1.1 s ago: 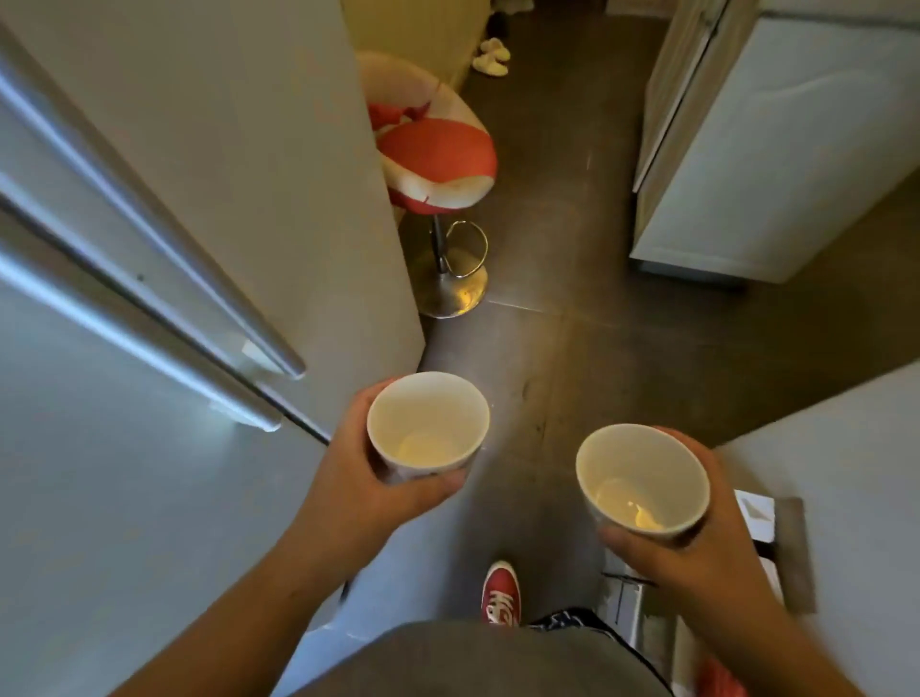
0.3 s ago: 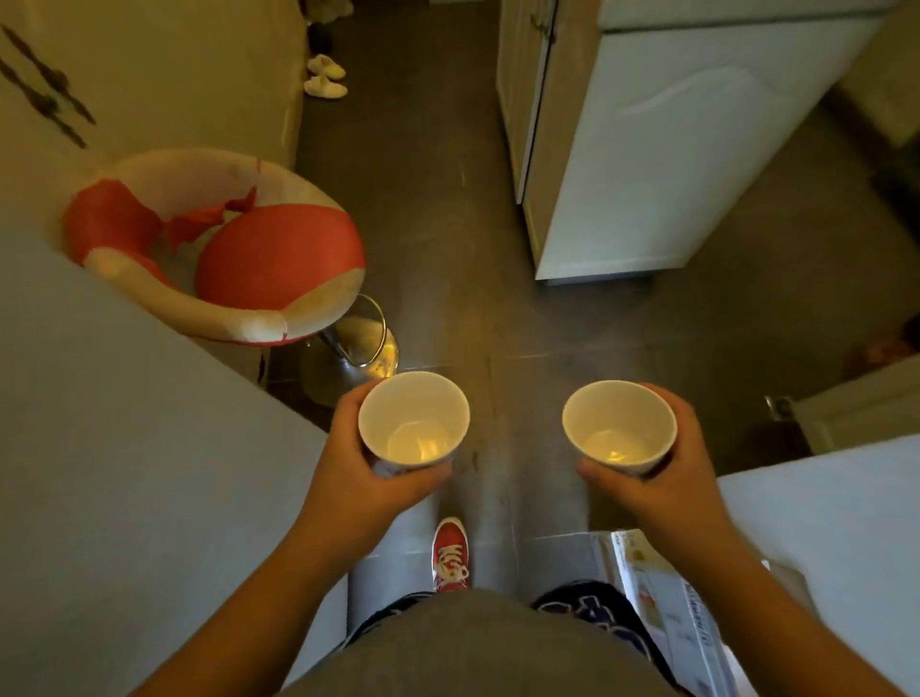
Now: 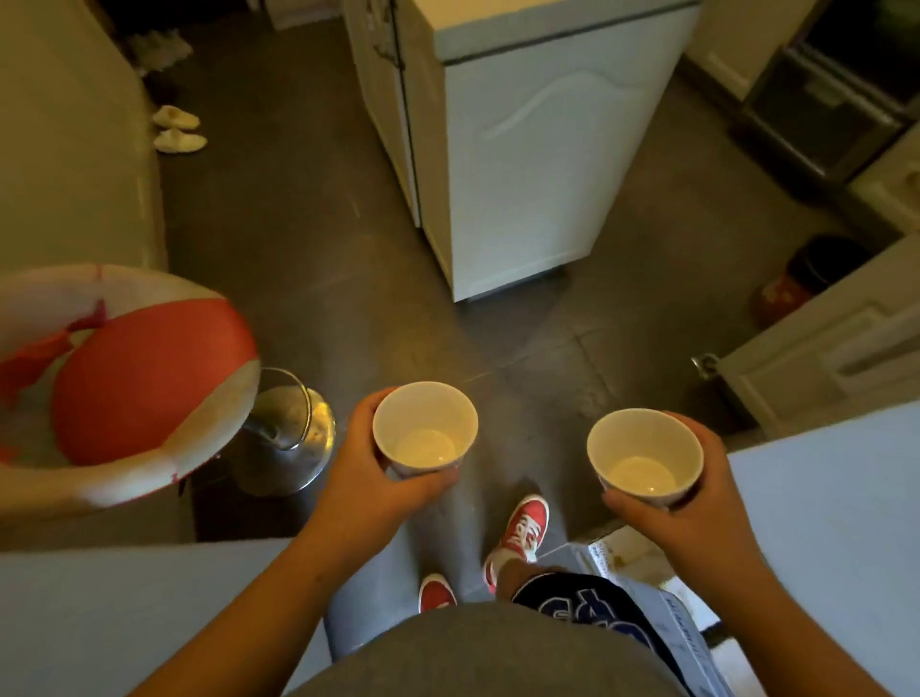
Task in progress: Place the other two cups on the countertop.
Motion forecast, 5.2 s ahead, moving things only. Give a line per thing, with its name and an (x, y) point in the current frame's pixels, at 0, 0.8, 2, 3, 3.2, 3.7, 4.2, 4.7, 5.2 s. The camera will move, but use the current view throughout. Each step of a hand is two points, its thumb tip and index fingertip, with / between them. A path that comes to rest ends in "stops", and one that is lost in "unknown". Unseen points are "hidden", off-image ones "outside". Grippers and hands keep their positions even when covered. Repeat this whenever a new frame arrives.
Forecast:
small white cup: (425, 428) (569, 145) (835, 9) outside outside outside outside outside outside
wider white cup: (644, 457) (710, 194) outside outside outside outside outside outside outside
left hand: (443, 466)/(408, 401) (584, 165)/(568, 118) (848, 21)/outside outside outside outside outside outside outside
right hand: (595, 495)/(651, 420) (673, 216)/(723, 176) (911, 48)/outside outside outside outside outside outside outside

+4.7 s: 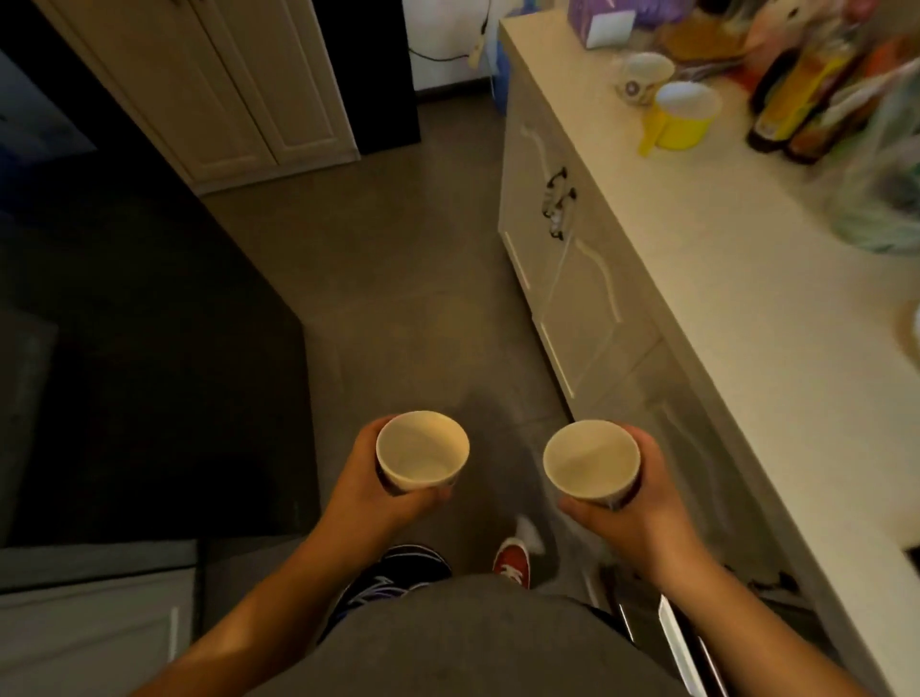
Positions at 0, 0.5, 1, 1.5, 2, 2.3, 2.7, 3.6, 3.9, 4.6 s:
small white cup: (421, 451) (363, 262) (434, 154) (511, 70) (560, 60) (573, 47) (595, 58) (595, 73) (593, 88) (593, 88)
wider white cup: (592, 463) (492, 257) (536, 149) (590, 82) (612, 61) (602, 55) (602, 67) (615, 86) (614, 103) (620, 110)
left hand: (451, 493)/(409, 417) (385, 282)/(353, 232) (444, 168)/(432, 128) (521, 79)/(512, 45) (558, 59)/(570, 41) (567, 44)/(591, 26) (585, 62)/(615, 31) (586, 76)/(618, 49) (569, 80)/(593, 70) (562, 85)/(584, 71)
right hand: (553, 511)/(598, 426) (467, 293)/(499, 231) (508, 167)/(548, 140) (563, 100)/(602, 66) (581, 62)/(631, 56) (568, 57)/(623, 51) (568, 67)/(625, 64) (581, 87)/(637, 82) (581, 97)/(637, 104) (588, 102)/(648, 116)

